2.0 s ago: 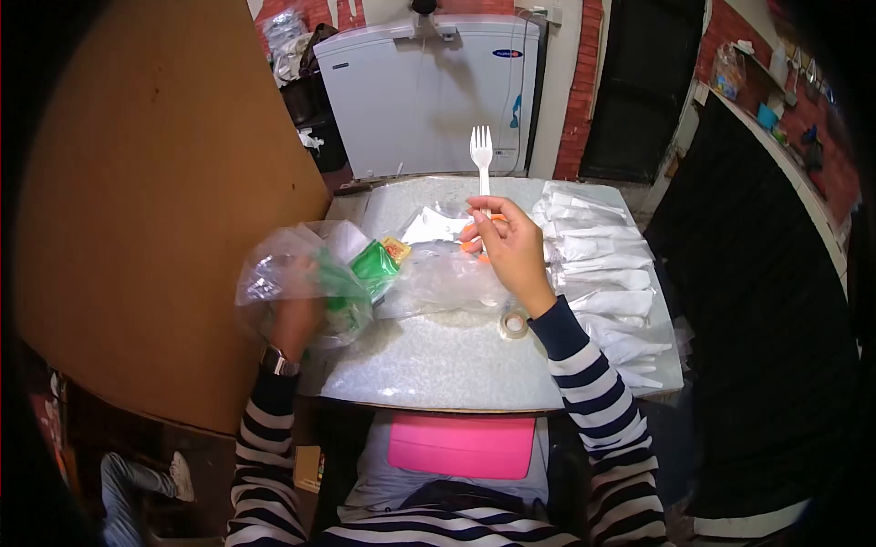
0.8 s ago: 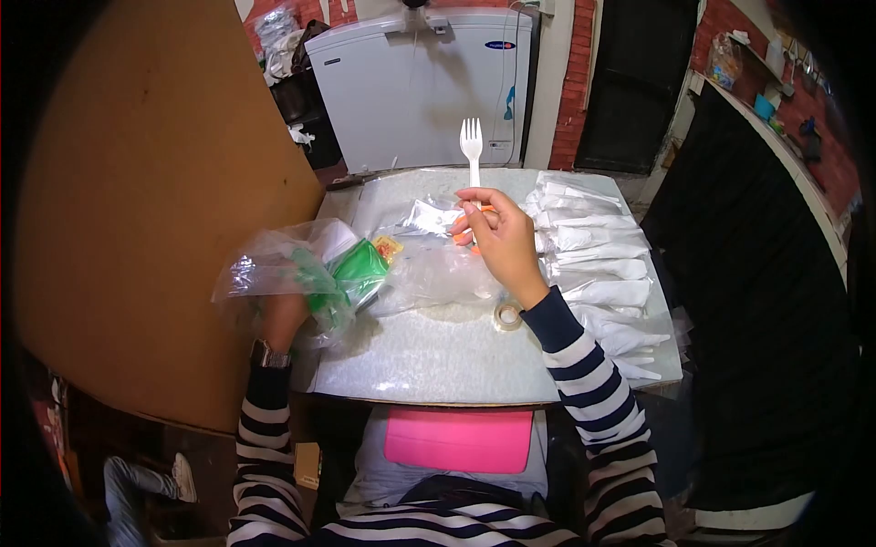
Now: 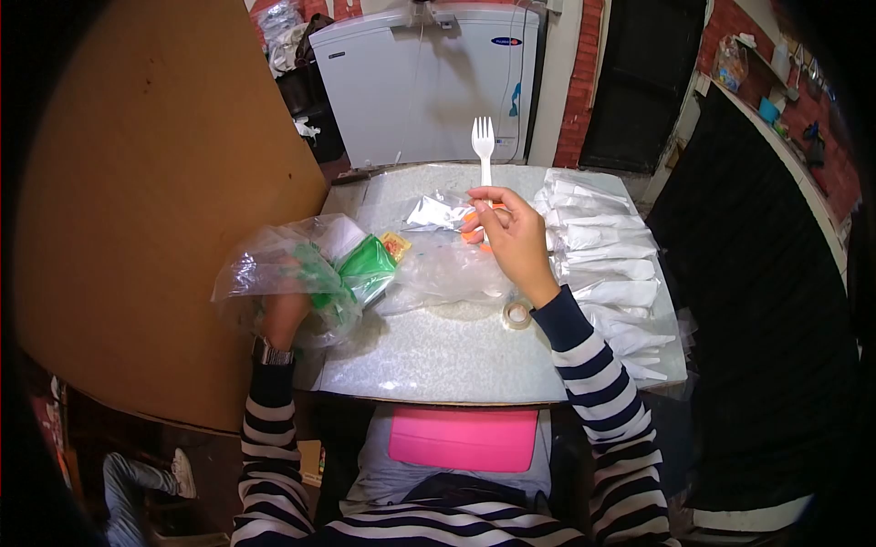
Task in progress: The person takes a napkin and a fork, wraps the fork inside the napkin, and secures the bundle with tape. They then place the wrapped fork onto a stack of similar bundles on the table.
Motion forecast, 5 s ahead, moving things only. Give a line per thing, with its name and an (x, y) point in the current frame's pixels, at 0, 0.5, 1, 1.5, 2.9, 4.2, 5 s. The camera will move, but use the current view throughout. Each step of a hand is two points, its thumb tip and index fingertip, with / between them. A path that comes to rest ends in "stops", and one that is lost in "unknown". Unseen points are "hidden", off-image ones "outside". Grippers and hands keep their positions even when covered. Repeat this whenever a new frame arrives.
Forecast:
clear plastic napkin bag with green print: (307, 278) (308, 279) (308, 279) (308, 279) (302, 295) stops
left hand: (315, 277)/(309, 258) (310, 281)/(303, 261) (316, 282)/(306, 265) (313, 278)/(302, 263) (298, 290)/(294, 274) (296, 309)/(288, 284) (276, 363)/(259, 371)

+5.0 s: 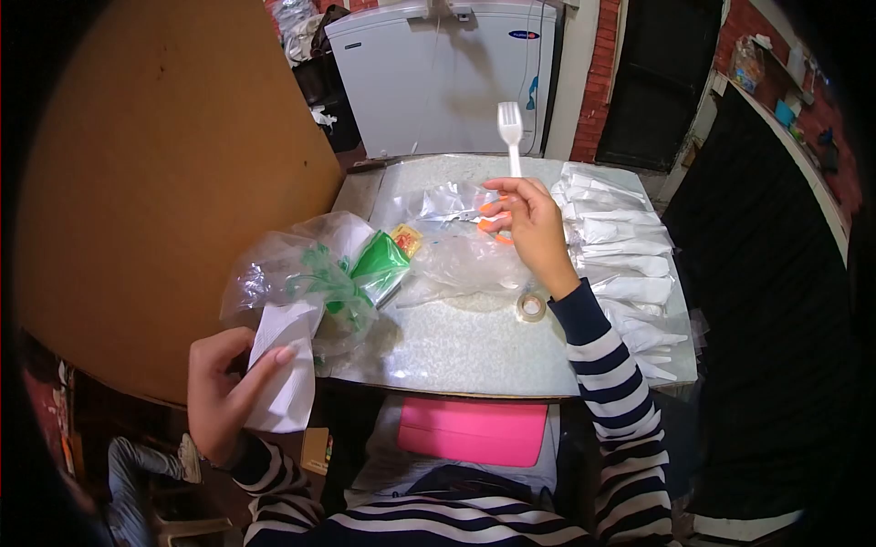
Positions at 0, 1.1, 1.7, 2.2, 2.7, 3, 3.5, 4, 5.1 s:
white plastic fork: (515, 159) (510, 162) (515, 154) (494, 175) (469, 196) (483, 185) (490, 185) (439, 259) (467, 314)
white paper napkin: (283, 365) (456, 241) (461, 250) (466, 276) (449, 264) (455, 262) (481, 243) (464, 321) (459, 356)
left hand: (287, 348)/(269, 356) (435, 214)/(455, 220) (430, 204)/(445, 209) (464, 224)/(459, 230) (453, 217)/(439, 222) (440, 207)/(428, 217) (473, 284)/(490, 277) (462, 361)/(484, 341) (471, 371)/(484, 336)
right hand: (506, 196)/(486, 189) (492, 195)/(485, 199) (515, 181)/(492, 194) (462, 238)/(470, 220) (452, 264)/(466, 234) (473, 237)/(477, 227) (485, 220)/(483, 209) (447, 289)/(448, 286) (494, 343)/(472, 306)

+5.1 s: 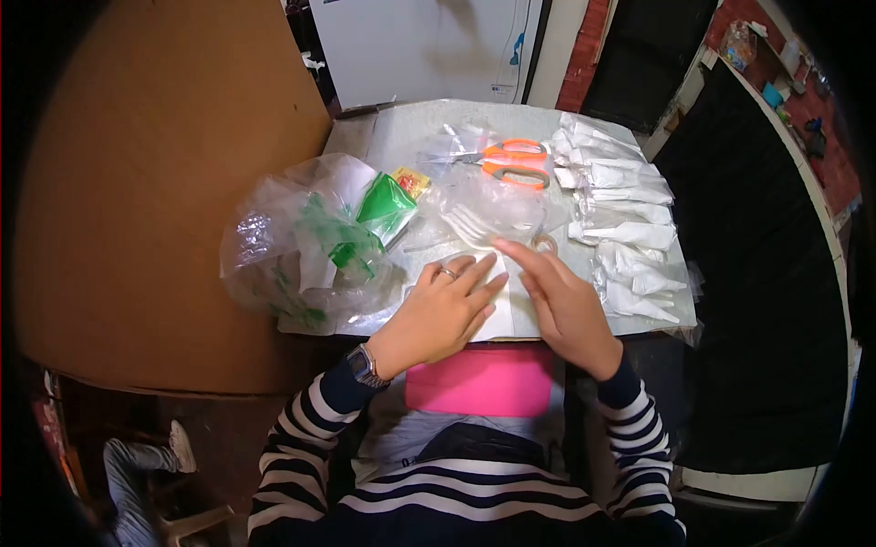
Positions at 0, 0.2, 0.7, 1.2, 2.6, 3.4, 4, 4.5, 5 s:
white plastic fork: (498, 249) (522, 260) (500, 276) (550, 260) (502, 289) (502, 287) (497, 285) (503, 284) (506, 286)
white paper napkin: (479, 298) (483, 296) (477, 297) (481, 297) (478, 287) (473, 285) (472, 287) (480, 288) (482, 281)
left hand: (492, 314)/(504, 276) (501, 302)/(503, 268) (488, 300)/(491, 267) (479, 298)/(477, 265) (465, 295)/(479, 269) (476, 323)/(478, 288) (451, 291)/(464, 268) (441, 265)/(422, 255) (468, 285)/(467, 275)
right hand: (525, 280)/(506, 239) (540, 289)/(527, 257) (519, 295)/(504, 274) (568, 275)/(558, 255) (517, 302)/(507, 281) (510, 324)/(502, 290) (506, 323)/(502, 290) (485, 318)/(495, 284) (485, 316)/(494, 280)

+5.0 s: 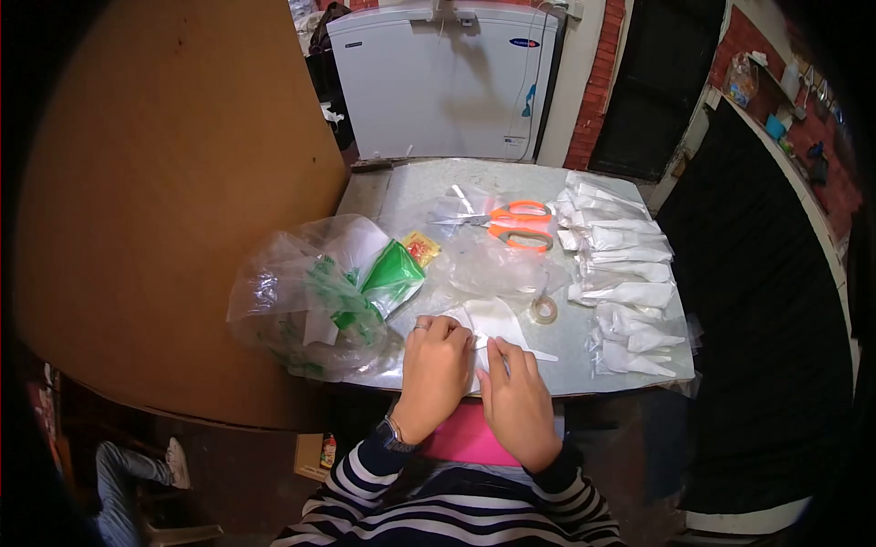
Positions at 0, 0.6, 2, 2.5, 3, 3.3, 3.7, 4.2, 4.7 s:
left hand: (468, 345)/(468, 336) (450, 377)/(468, 343) (447, 343)/(466, 331) (460, 349)/(474, 325) (473, 348)/(473, 328) (465, 337)/(472, 325) (470, 332)/(471, 325) (478, 330)/(473, 322) (480, 334)/(482, 322)
right hand: (483, 375)/(492, 341) (488, 378)/(474, 335) (467, 370)/(491, 369) (489, 364)/(481, 337) (485, 346)/(489, 340) (485, 359)/(497, 343) (506, 346)/(513, 340) (509, 333)/(512, 330) (507, 336)/(509, 323)

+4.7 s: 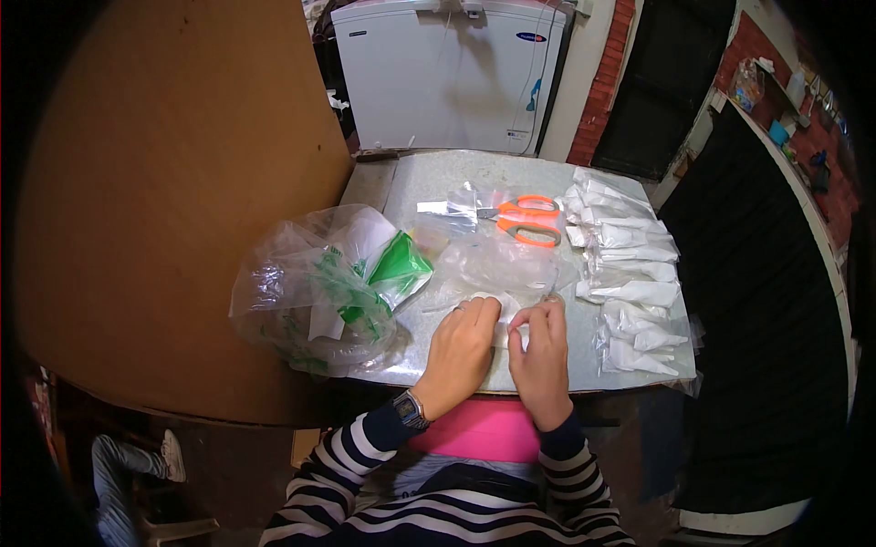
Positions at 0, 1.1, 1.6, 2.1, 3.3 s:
left hand: (490, 329)/(492, 317) (491, 329)/(481, 323) (455, 509)/(478, 478) outside unknown
right hand: (517, 332)/(520, 318) (477, 372)/(482, 344) stops

